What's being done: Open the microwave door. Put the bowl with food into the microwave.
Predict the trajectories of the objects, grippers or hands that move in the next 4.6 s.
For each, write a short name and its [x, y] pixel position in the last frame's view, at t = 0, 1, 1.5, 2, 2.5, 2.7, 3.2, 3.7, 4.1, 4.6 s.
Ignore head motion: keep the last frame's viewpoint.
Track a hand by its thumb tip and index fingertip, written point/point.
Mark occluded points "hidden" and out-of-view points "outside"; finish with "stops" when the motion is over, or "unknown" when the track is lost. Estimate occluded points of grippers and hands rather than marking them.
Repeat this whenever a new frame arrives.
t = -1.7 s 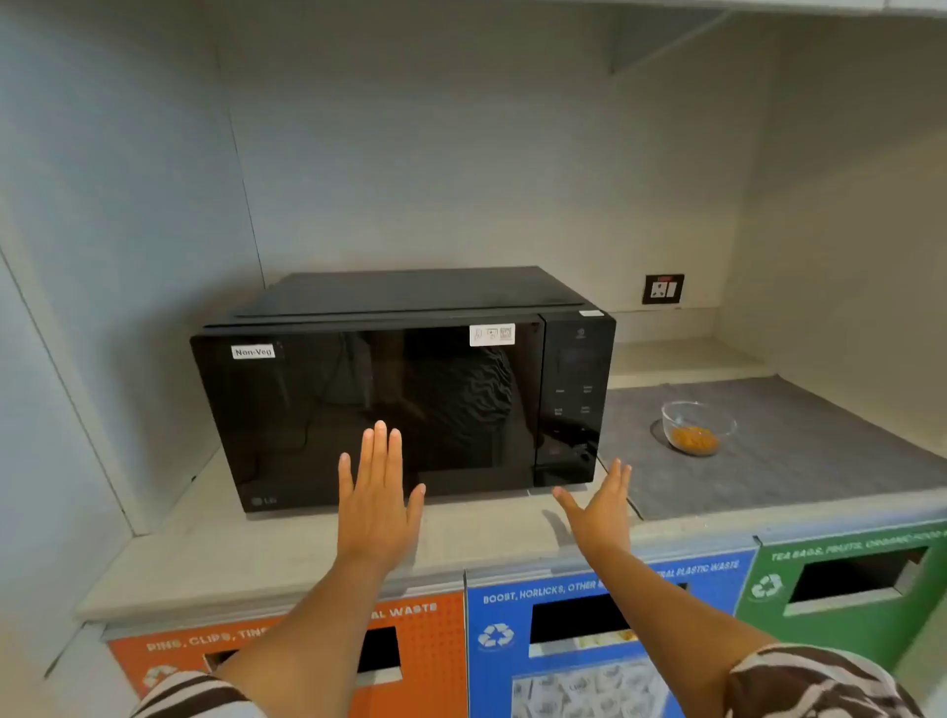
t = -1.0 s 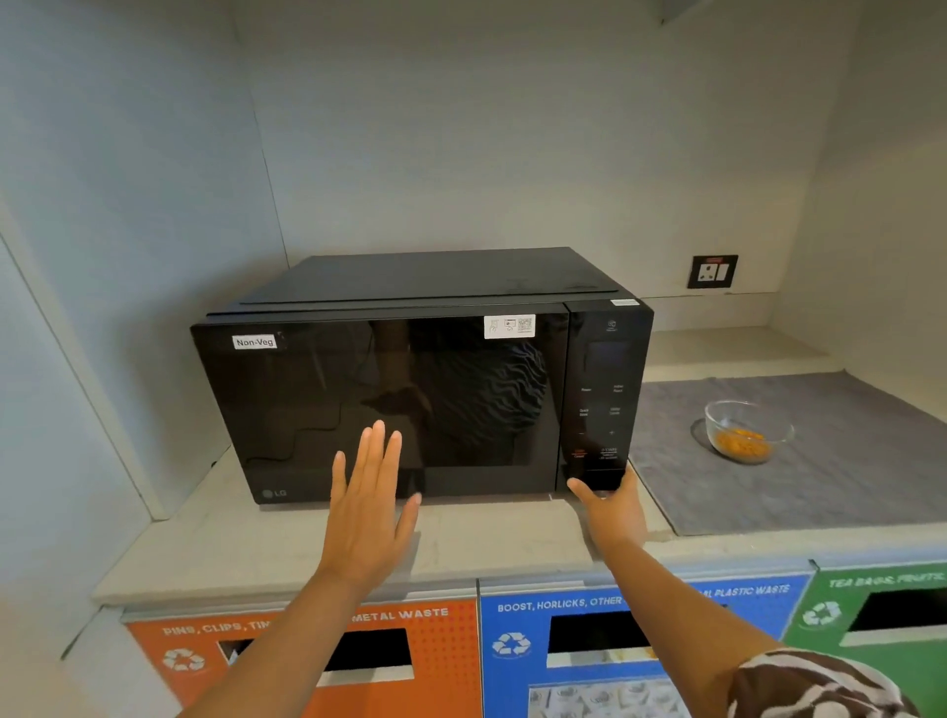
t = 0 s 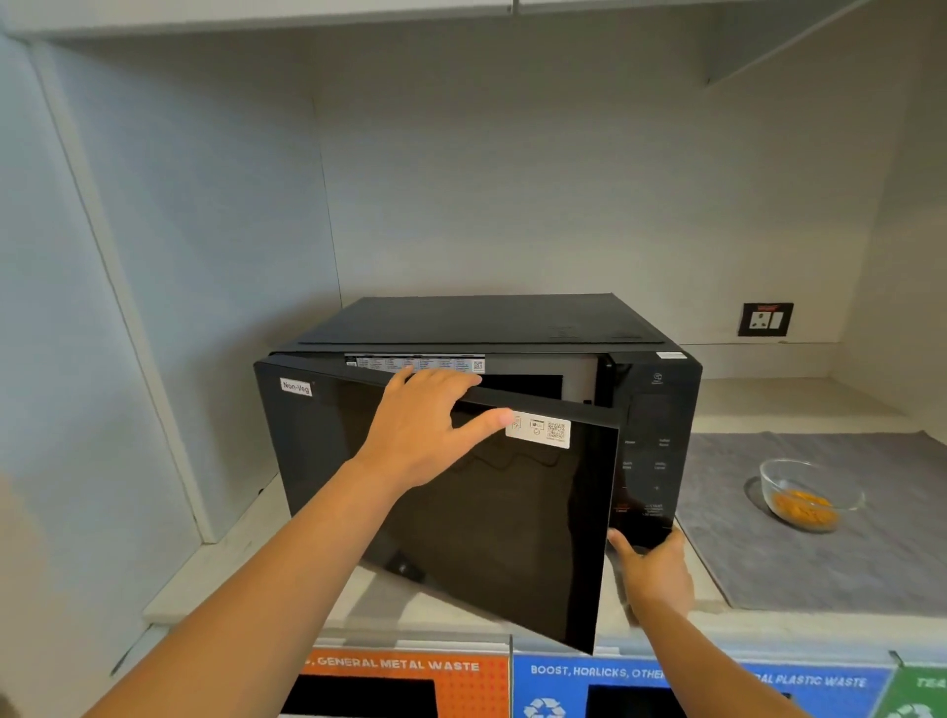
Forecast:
black microwave door: [436, 489] [430, 500] [376, 550] [242, 586] [188, 570] [192, 568] [186, 570] [135, 584] stops
left hand: [508, 411]/[484, 373] [508, 380]/[477, 394] [401, 466]/[377, 423] [80, 562]/[117, 509] outside outside/[3, 505] [23, 557]/[23, 489] [457, 624]/[454, 578] [670, 548]/[659, 526] [791, 508]/[757, 486]
right hand: [610, 530]/[652, 528] [623, 530]/[699, 518] [623, 583]/[710, 564] [533, 634]/[622, 583] [493, 616]/[579, 561] [486, 611]/[570, 556] [513, 624]/[578, 570] [631, 604]/[626, 580] [778, 558]/[762, 538] [902, 538]/[891, 525]

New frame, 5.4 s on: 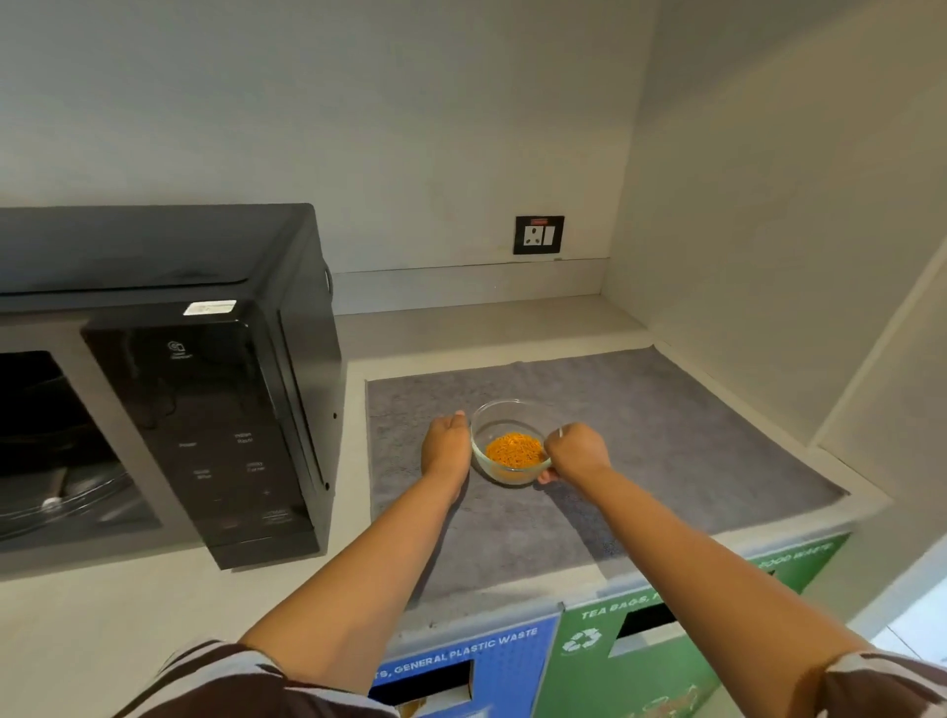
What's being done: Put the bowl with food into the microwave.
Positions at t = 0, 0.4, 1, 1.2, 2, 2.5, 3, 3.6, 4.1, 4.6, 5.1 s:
glass bowl with orange food: [513, 443] [505, 489] [332, 639] outside outside outside [1, 432] [39, 414] [38, 414] [15, 418] [15, 418]
left hand: [456, 414]/[460, 426] [433, 451]/[469, 467] [169, 567]/[232, 570] outside/[5, 694] outside outside outside outside/[26, 384] outside/[21, 387] outside outside
right hand: [550, 447]/[548, 455] [552, 487]/[544, 514] [396, 635]/[374, 651] outside outside outside [71, 412]/[61, 432] [103, 401]/[92, 406] [90, 398]/[94, 407] outside/[24, 408] outside

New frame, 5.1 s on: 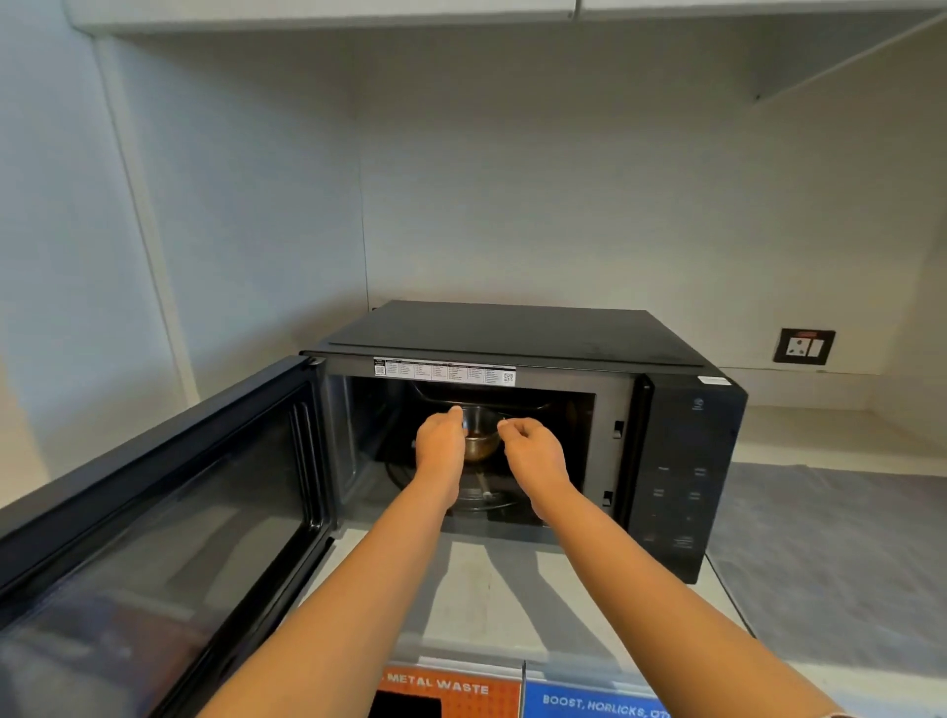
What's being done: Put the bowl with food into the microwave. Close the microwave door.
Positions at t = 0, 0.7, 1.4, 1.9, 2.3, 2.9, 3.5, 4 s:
black microwave door: [163, 555] [163, 555] [209, 568] [363, 567] [436, 508] [448, 461] stops
left hand: [456, 411]/[467, 420] [413, 452]/[416, 447] outside [331, 558]/[281, 573] [513, 511]/[467, 481] [546, 430]/[510, 380] [542, 404]/[512, 366] [536, 410]/[506, 369]
right hand: [503, 421]/[499, 422] [476, 459]/[469, 451] [329, 667]/[353, 603] [404, 635]/[377, 620] [592, 519]/[615, 458] [617, 406]/[613, 378] [610, 398]/[628, 344] [611, 399]/[626, 350]

